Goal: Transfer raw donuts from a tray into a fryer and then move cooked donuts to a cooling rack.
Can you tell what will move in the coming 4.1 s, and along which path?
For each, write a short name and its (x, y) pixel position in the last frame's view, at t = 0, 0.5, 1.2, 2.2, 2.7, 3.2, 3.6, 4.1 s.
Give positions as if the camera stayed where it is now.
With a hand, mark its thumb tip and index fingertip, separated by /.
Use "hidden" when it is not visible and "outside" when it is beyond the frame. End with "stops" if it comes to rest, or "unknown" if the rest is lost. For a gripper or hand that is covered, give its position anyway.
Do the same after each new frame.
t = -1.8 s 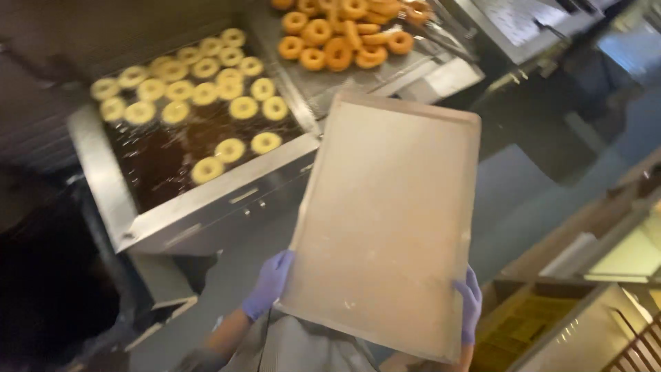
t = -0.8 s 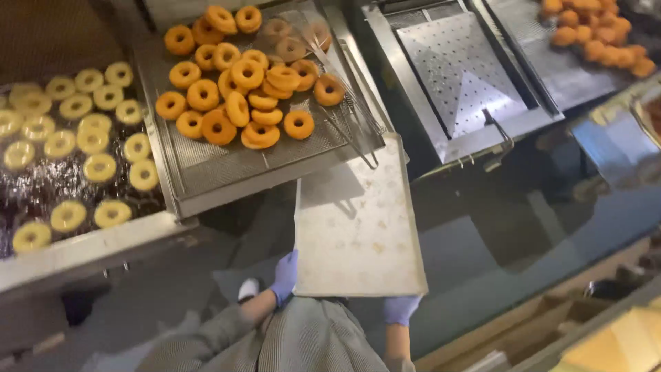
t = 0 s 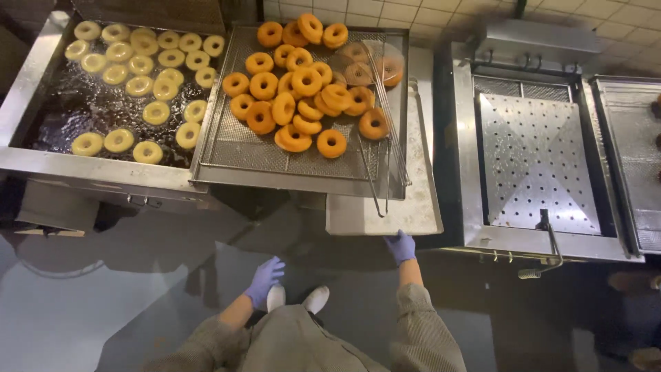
metal baking tray: (387, 170) (382, 154) (372, 171) stops
metal tongs: (375, 178) (375, 178) (375, 157) (184, 93) (198, 50) (183, 41) (178, 6) (175, 0)
pale ring donut: (198, 61) (198, 61) (198, 61) (198, 61) (198, 61) (164, 18) outside outside
pale ring donut: (214, 45) (214, 45) (214, 45) (214, 45) (214, 45) (214, 45) (214, 45) (206, 13)
left hand: (278, 256)/(282, 256) (255, 247)/(262, 247) (239, 229)/(251, 232) (23, 150)/(41, 144) outside outside outside outside
right hand: (383, 236)/(392, 235) (389, 209)/(385, 209) (400, 190)/(383, 188) (240, 150)/(253, 153) (242, 81)/(250, 82) (232, 66)/(245, 57) (234, 43)/(247, 47) (229, 40)/(249, 36)

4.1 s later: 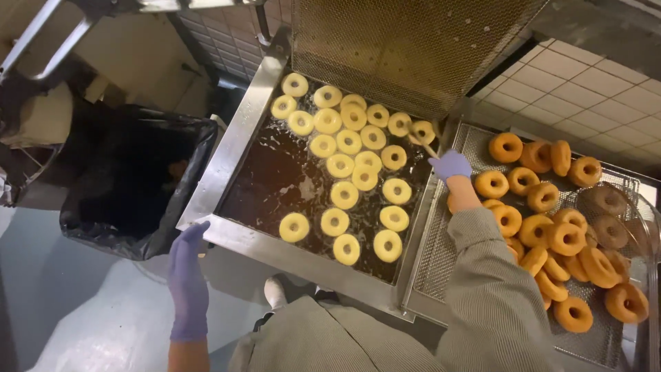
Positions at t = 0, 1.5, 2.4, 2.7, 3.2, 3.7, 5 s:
metal tongs: (428, 143) (384, 153) (382, 191) (361, 183) (377, 181) (351, 164) (360, 135)
left hand: (184, 242)/(199, 225) (181, 229)/(195, 214) (160, 232)/(180, 217) (143, 238)/(164, 222) (139, 241)/(158, 227) (148, 228)/(160, 214) (146, 225)/(156, 208)
right hand: (430, 160)/(450, 158) (388, 167)/(393, 181) (386, 220)/(403, 205) (363, 204)/(377, 198) (376, 199)/(394, 192) (357, 186)/(374, 175) (360, 144)/(378, 137)

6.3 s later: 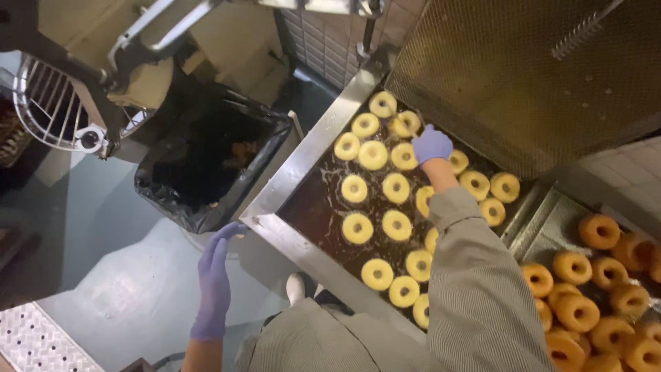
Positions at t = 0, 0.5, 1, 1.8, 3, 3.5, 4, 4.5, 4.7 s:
metal tongs: (415, 127) (403, 128) (405, 137) (385, 199) (370, 257) (391, 282) (386, 294) (389, 288) (410, 299)
pale ring donut: (383, 104) (383, 104) (401, 119) (438, 157) hidden hidden hidden hidden hidden
pale ring donut: hidden hidden hidden hidden (388, 275) (388, 275) (388, 275) (372, 291) (360, 308)
left hand: (222, 242)/(236, 226) (213, 243)/(225, 227) (206, 239)/(222, 223) (184, 222)/(202, 208) (223, 220)/(242, 211) (237, 221)/(259, 215) (237, 221)/(259, 212) (243, 222)/(264, 215) (245, 222)/(266, 215)
right hand: (415, 138)/(430, 134) (405, 144)/(420, 143) (405, 153)/(418, 155) (386, 217)/(405, 214) (363, 278)/(389, 272) (379, 311)/(402, 313) (371, 320)/(398, 318) (377, 318)/(403, 316) (394, 324)/(425, 328)

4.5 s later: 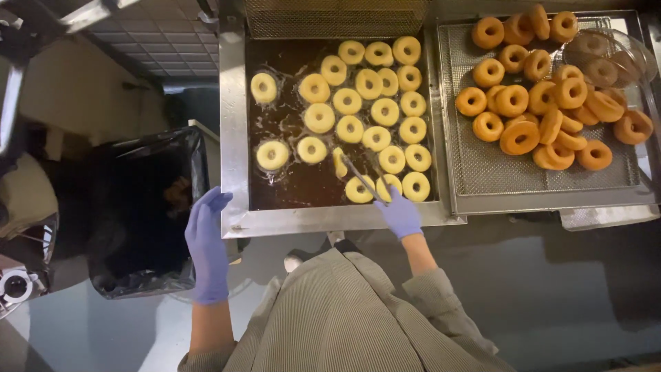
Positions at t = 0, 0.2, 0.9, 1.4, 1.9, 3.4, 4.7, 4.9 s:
metal tongs: (367, 176) (387, 170) (398, 177) (418, 182) (419, 196) (345, 189) (400, 179) (404, 157)
perforated metal fryer lid: (336, 17) (336, 17) (336, 17) (336, 17) (336, 17) (336, 17) outside outside
left hand: (204, 206)/(218, 190) (206, 206)/(219, 189) (200, 209)/(213, 193) (208, 203)/(222, 187) (208, 203)/(223, 187) (236, 228)/(243, 209) unknown
right hand: (376, 203)/(392, 186) (390, 196)/(412, 180) (400, 203)/(419, 189) (413, 207)/(434, 203) (424, 220)/(444, 210) (353, 207)/(363, 184) (397, 211)/(414, 201) (401, 192)/(416, 182)

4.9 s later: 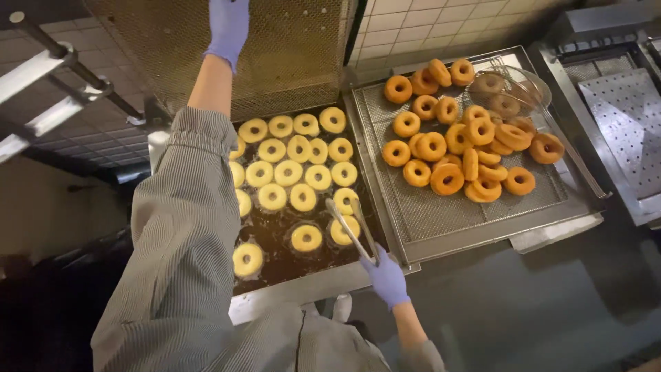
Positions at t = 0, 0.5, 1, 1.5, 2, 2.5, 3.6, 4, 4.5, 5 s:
metal tongs: (353, 229) (311, 166) (373, 184) (423, 224) (509, 236) (582, 204) (541, 226) stops
perforated metal fryer lid: (238, 50) (275, 68) (301, 152) (291, 211) (279, 227) (276, 257) stops
left hand: outside/(241, 1) (261, 91)/(260, 111) (287, 213)/(288, 230) (316, 304)/(311, 313) (313, 309)/(301, 311) (350, 334)/(339, 331) outside outside outside outside
right hand: (362, 258)/(374, 243) (320, 182)/(330, 170) (378, 200)/(377, 198) (432, 249)/(428, 251) (512, 264)/(514, 260) (576, 229)/(588, 218) (575, 323)/(555, 310) outside outside outside

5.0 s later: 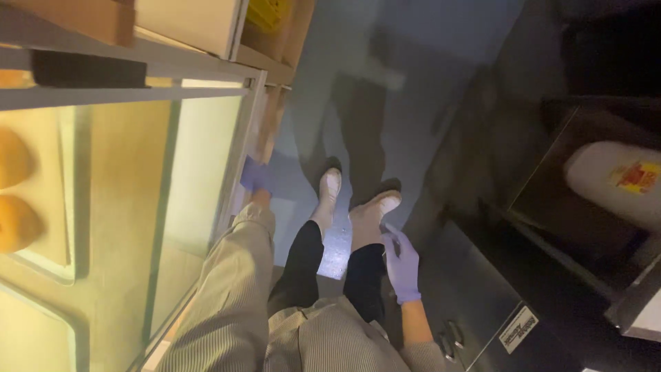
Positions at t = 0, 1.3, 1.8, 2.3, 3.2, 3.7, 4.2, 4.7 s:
white parchment sheet: hidden (395, 268) (566, 211) (564, 172) (594, 155) (657, 174) (651, 186) (640, 197)
left hand: (250, 154)/(238, 147) (526, 225)/(517, 210) outside (571, 122)/(551, 125) (588, 95)/(570, 93) (591, 125)/(597, 109) (621, 141)/(632, 127) (578, 142)/(556, 157)
right hand: (387, 239)/(388, 226) (488, 280)/(478, 271) outside (648, 190)/(632, 192) outside outside outside outside

